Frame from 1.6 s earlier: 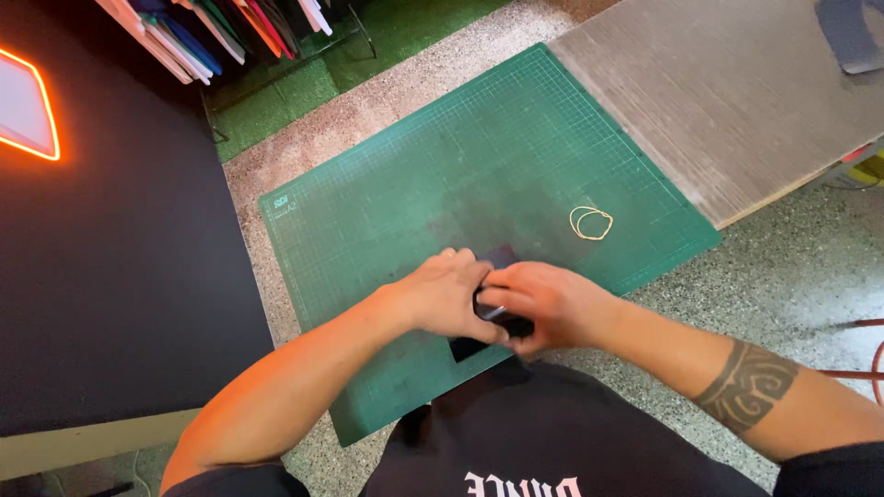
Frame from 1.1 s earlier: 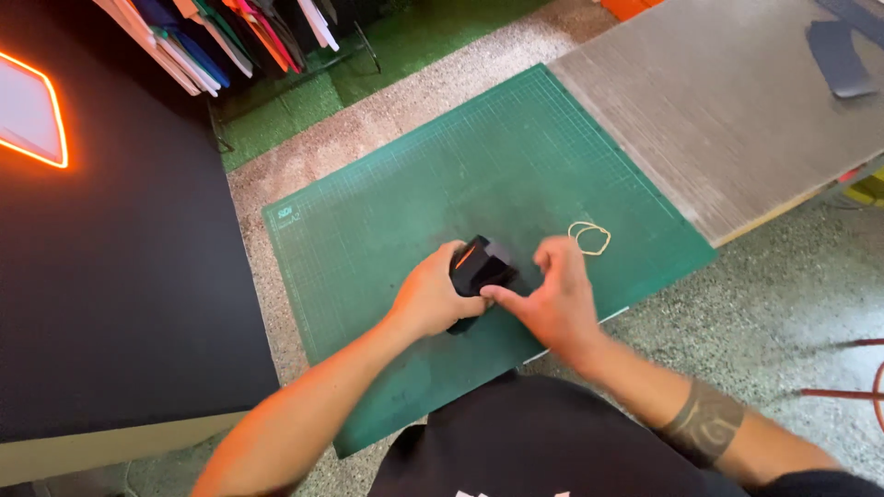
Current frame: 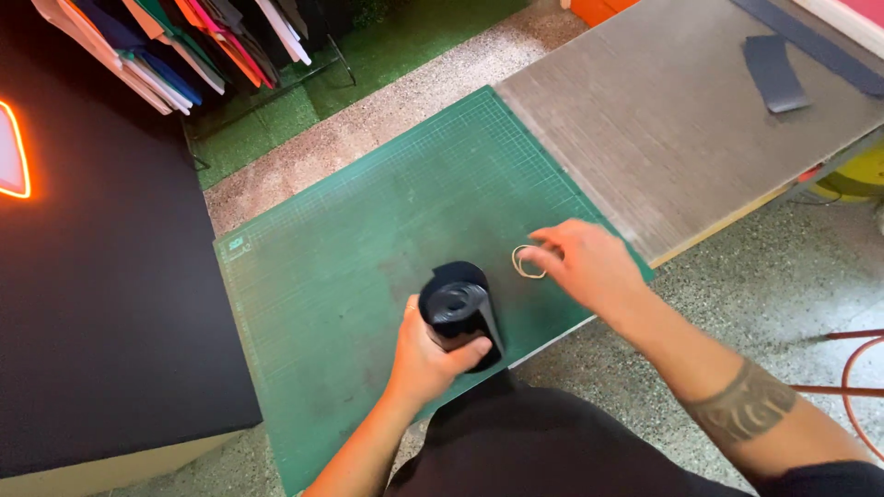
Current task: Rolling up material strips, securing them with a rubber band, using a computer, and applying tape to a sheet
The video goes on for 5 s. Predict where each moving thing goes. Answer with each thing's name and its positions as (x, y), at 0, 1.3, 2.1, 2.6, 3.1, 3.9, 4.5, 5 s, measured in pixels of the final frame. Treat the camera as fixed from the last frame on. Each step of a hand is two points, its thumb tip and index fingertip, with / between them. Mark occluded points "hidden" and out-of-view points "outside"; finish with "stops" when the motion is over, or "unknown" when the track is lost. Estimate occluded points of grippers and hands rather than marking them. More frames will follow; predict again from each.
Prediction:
black vinyl roll: (460, 318) outside outside hidden hidden hidden hidden hidden
tan rubber band: (529, 261) outside outside hidden hidden hidden hidden hidden
left hand: (494, 342)/(456, 298) outside outside outside unknown
right hand: (528, 257)/(529, 246) outside outside unknown

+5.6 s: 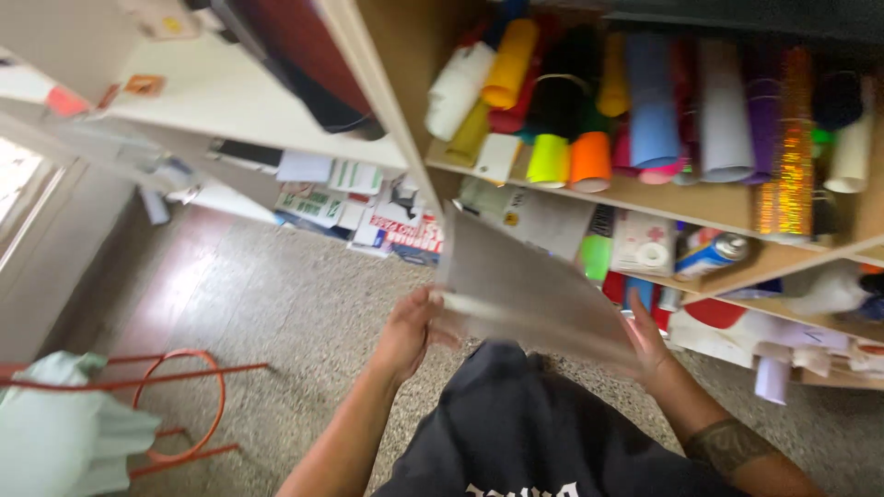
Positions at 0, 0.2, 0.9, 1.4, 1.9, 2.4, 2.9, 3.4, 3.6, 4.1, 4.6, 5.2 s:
translucent plastic sheet: (532, 293) (486, 346) outside outside outside outside outside outside stops
white tape strip: (532, 324) (486, 380) outside outside outside outside outside outside outside outside hidden outside
left hand: (440, 298)/(447, 295) (377, 366)/(390, 357) outside outside outside outside outside outside outside outside outside outside
right hand: (631, 288)/(579, 304) (558, 313)/(552, 299) (309, 422)/(301, 409) outside outside outside outside outside outside outside unknown

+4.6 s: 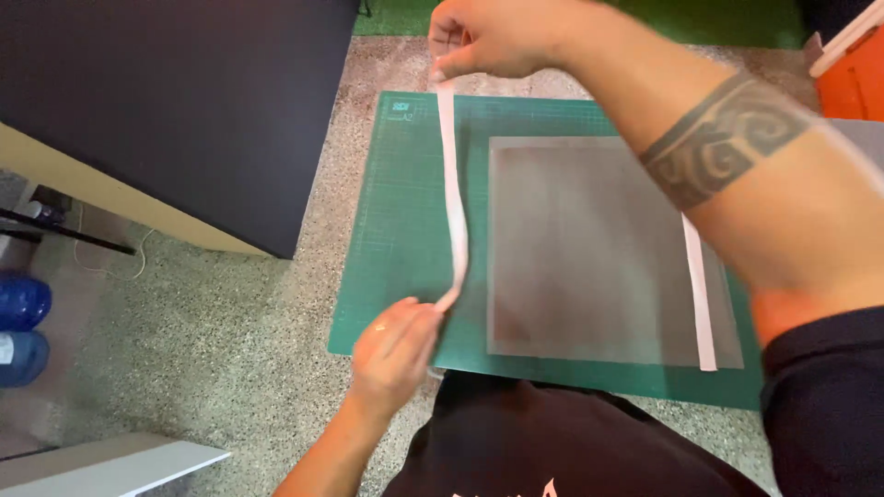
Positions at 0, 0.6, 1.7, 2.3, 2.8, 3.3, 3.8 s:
translucent plastic sheet: (608, 251) (608, 251) (608, 251) (608, 251) (608, 251) (607, 296) (587, 226)
white tape strip: (454, 200) (394, 227) (441, 212) (418, 225) (413, 214) stops
left hand: (438, 323)/(439, 315) (366, 335)/(372, 329) (407, 136)/(409, 100) (430, 147)/(438, 107) (405, 305)/(411, 219) (448, 257)/(458, 229) (614, 374)/(603, 310)
right hand: (436, 77)/(445, 71) (403, 140)/(408, 135) (497, 378)/(475, 295) (381, 358)/(390, 311) (365, 347)/(391, 322) (592, 435)/(570, 413) (769, 290)/(762, 254)

